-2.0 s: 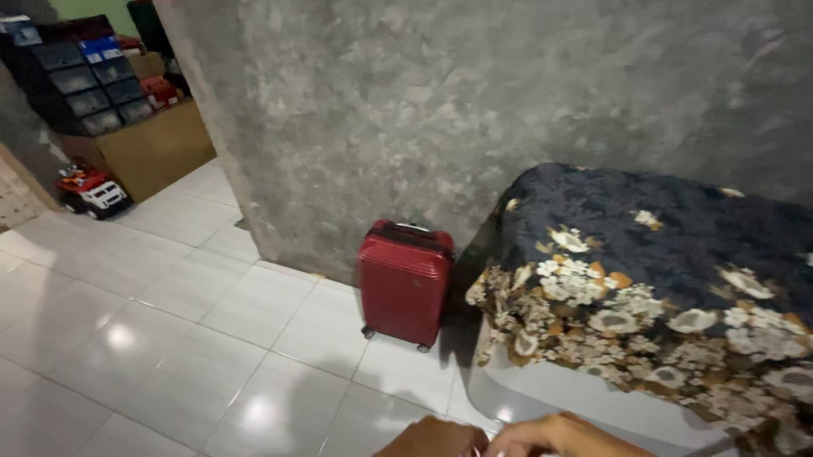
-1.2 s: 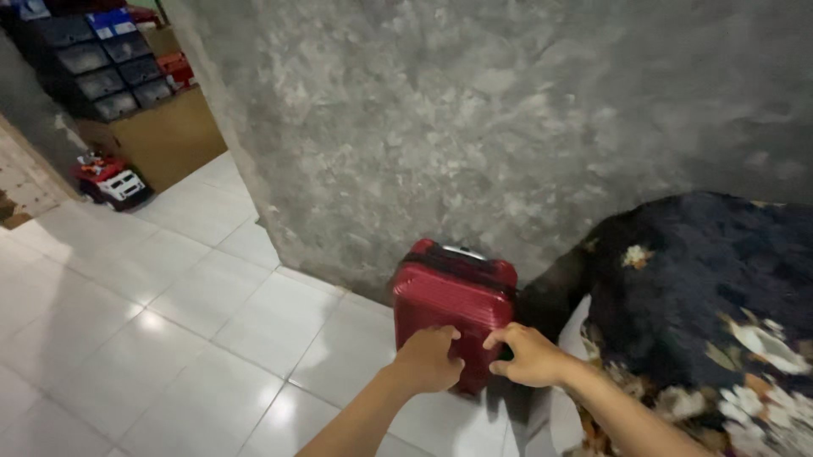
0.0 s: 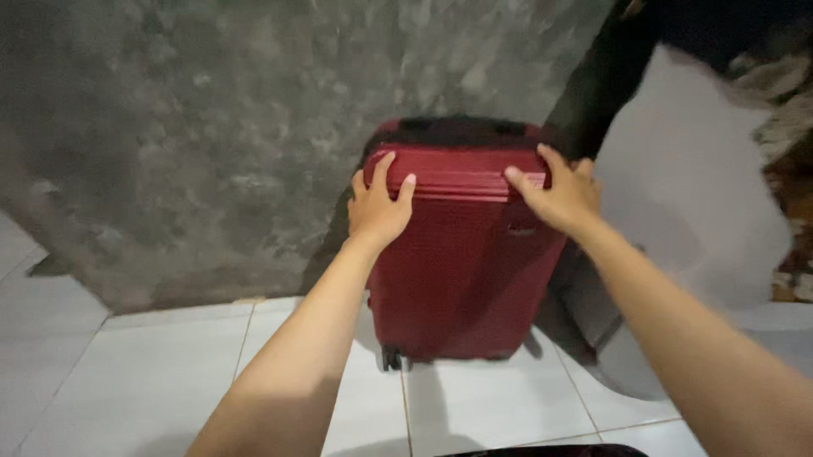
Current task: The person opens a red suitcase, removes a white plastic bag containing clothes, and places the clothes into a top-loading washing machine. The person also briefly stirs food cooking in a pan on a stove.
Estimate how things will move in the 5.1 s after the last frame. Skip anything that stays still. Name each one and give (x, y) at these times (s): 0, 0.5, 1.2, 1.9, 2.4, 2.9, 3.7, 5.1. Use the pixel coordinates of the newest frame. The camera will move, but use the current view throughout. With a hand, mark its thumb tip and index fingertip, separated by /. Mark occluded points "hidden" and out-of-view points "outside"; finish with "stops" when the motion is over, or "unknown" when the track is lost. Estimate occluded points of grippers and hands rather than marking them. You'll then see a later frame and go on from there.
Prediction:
red hard-shell suitcase: (457, 241) (475, 290) (473, 301) (472, 306) (485, 307) (469, 305) (464, 312) (488, 300)
left hand: (412, 181)/(390, 155) (467, 249)/(448, 207) (495, 280)/(464, 238) (478, 288)/(471, 245) (515, 301)/(455, 248) (388, 256)/(391, 213) (407, 247)/(398, 212) (342, 331)/(338, 335)
right hand: (510, 177)/(546, 149) (582, 317)/(584, 297) (540, 382)/(548, 381) (518, 309)/(522, 300) (503, 240)/(504, 234) (423, 248)/(431, 252) (608, 303)/(598, 312) (402, 294)/(413, 258)

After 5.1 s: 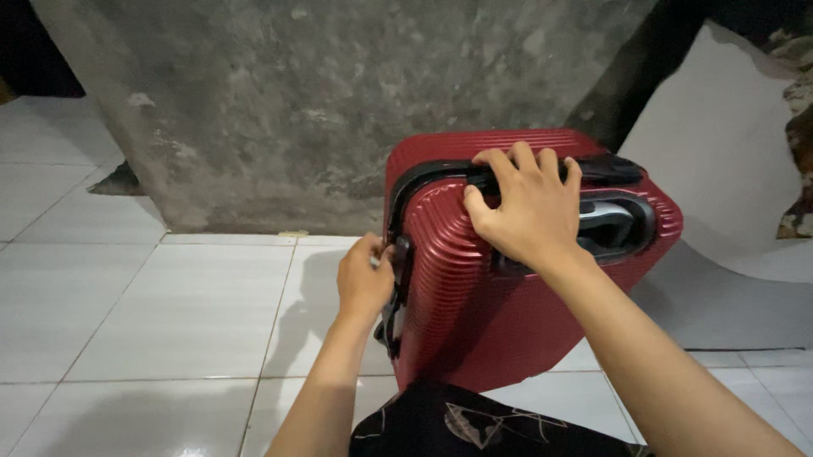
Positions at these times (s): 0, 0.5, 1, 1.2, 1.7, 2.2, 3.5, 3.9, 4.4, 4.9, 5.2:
red hard-shell suitcase: (508, 267) (504, 269) (506, 260) (513, 256) (605, 302) (771, 408) (639, 456) outside (605, 439) (613, 453) (604, 456)
left hand: (389, 246)/(384, 252) (370, 316)/(378, 317) (373, 341)/(372, 355) (377, 315)/(378, 325) (437, 295)/(423, 310) (545, 333)/(529, 361) (478, 313)/(471, 314) (449, 319)/(445, 301) (452, 394)/(448, 401) (430, 426)/(433, 427) (420, 430)/(422, 427)
right hand: (470, 192)/(482, 162) (468, 198)/(475, 169) (470, 190)/(476, 163) (492, 187)/(497, 160) (682, 241)/(676, 223) outside outside outside outside outside (565, 379)/(577, 348)

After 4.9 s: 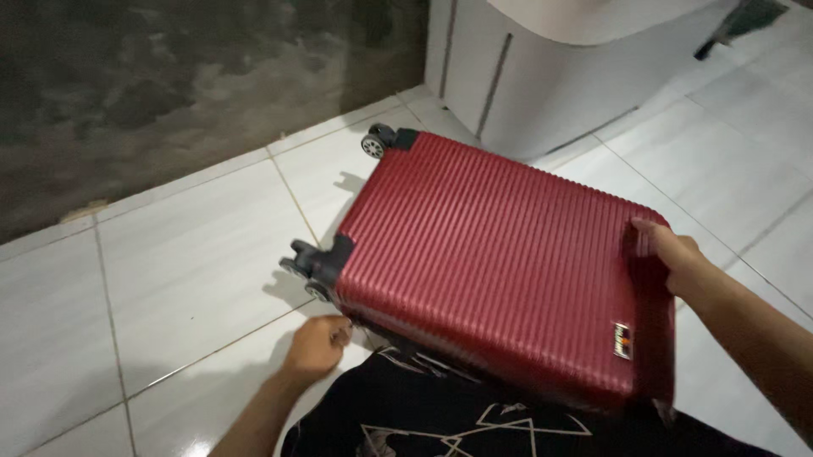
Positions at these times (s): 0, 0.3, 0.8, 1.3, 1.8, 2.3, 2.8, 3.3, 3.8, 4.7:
red hard-shell suitcase: (502, 267) (491, 278) (491, 249) (476, 266) (495, 278) (489, 283) (426, 268) (423, 270) (458, 267) (506, 283)
left hand: (341, 335)/(345, 334) (329, 347)/(331, 343) (295, 335)/(295, 335) (300, 317)/(298, 300) (326, 215)/(321, 223) (308, 242)/(296, 238) (322, 184)/(304, 187) (334, 180)/(316, 184) (343, 179)/(329, 190) (344, 182)/(329, 205)
right hand: (633, 217)/(649, 232) (439, 230)/(443, 194) (307, 328)/(294, 269) (308, 384)/(295, 341) (324, 385)/(309, 374) (352, 180)/(344, 184) (328, 197)/(342, 201) (325, 204)/(342, 208) (406, 175)/(427, 177) (667, 319)/(672, 330)

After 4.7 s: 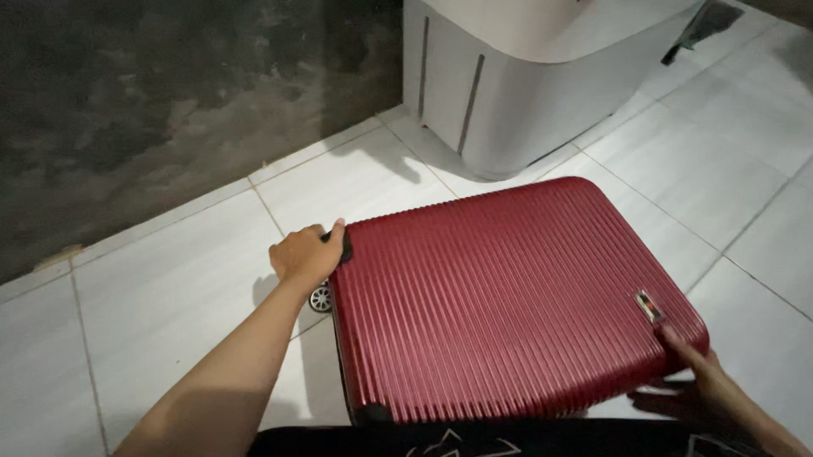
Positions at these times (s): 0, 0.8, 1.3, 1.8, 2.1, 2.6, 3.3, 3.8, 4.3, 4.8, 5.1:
red hard-shell suitcase: (508, 305) (397, 269) (410, 265) (427, 254) (409, 244) (337, 287) (285, 313) (326, 296) (293, 312) stops
left hand: (341, 224)/(327, 246) (245, 323)/(256, 378) (312, 347)/(307, 377) (335, 359)/(341, 401) (312, 353)/(331, 391) (225, 384)/(258, 394) outside (125, 450)/(143, 452) (265, 380)/(208, 338) (280, 361)/(216, 320) (279, 359)/(219, 318)
right hand: (667, 327)/(670, 333) (487, 175)/(481, 199) (496, 204)/(472, 245) (518, 186)/(502, 211) (454, 142)/(463, 157) (193, 152)/(177, 117) (88, 432)/(66, 422) (237, 335)/(226, 303) (286, 354)/(260, 326) (259, 237)/(256, 229) (248, 231)/(253, 226)

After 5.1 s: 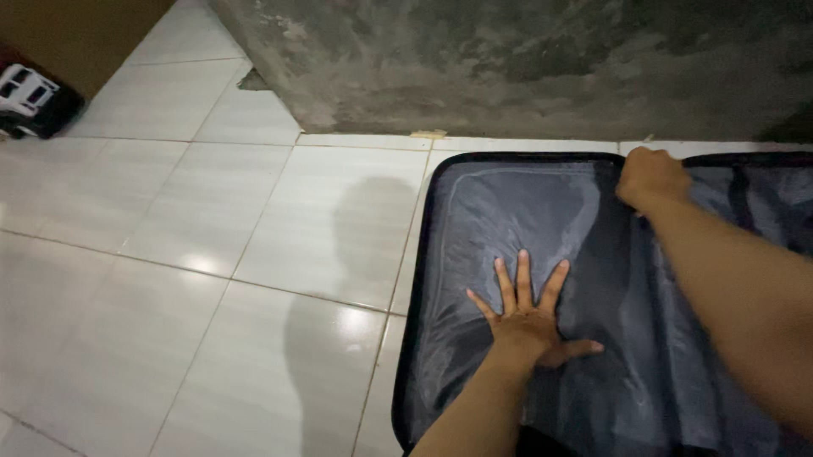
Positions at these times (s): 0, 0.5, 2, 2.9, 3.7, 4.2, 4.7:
left hand: (603, 356)/(563, 263) (602, 352)/(562, 259) (609, 342)/(567, 264) (590, 389)/(579, 338) (491, 223)/(483, 218) (498, 222)/(493, 227) (449, 280)/(441, 286)
right hand: (633, 185)/(639, 182) (622, 174)/(627, 169) (509, 150)/(522, 146) (519, 232)/(518, 227) (497, 296)/(513, 242) (490, 293)/(515, 235) (491, 289)/(514, 231)

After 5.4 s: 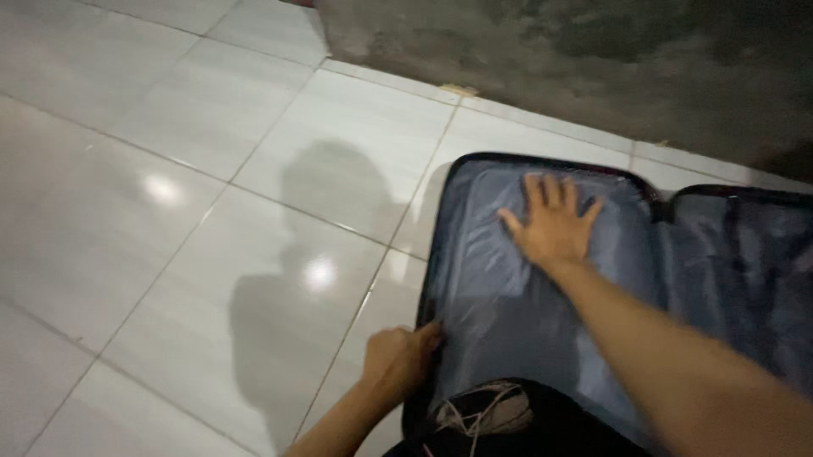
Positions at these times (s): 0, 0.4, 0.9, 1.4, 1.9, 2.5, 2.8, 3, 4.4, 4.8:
white plastic bag of clothes: hidden hidden hidden (570, 240) (570, 240) (570, 240) (552, 236) (555, 236) hidden hidden
left hand: (427, 342)/(432, 335) (427, 271)/(414, 270) (479, 401)/(480, 410) (593, 455)/(572, 448) outside (543, 323)/(476, 257) (534, 328)/(465, 250) (537, 325)/(470, 247) unknown
right hand: (498, 212)/(529, 175) (487, 242)/(492, 203) (479, 325)/(434, 294) (666, 373)/(613, 331) outside (597, 222)/(617, 205) (537, 182)/(574, 164) (539, 193)/(592, 157) unknown

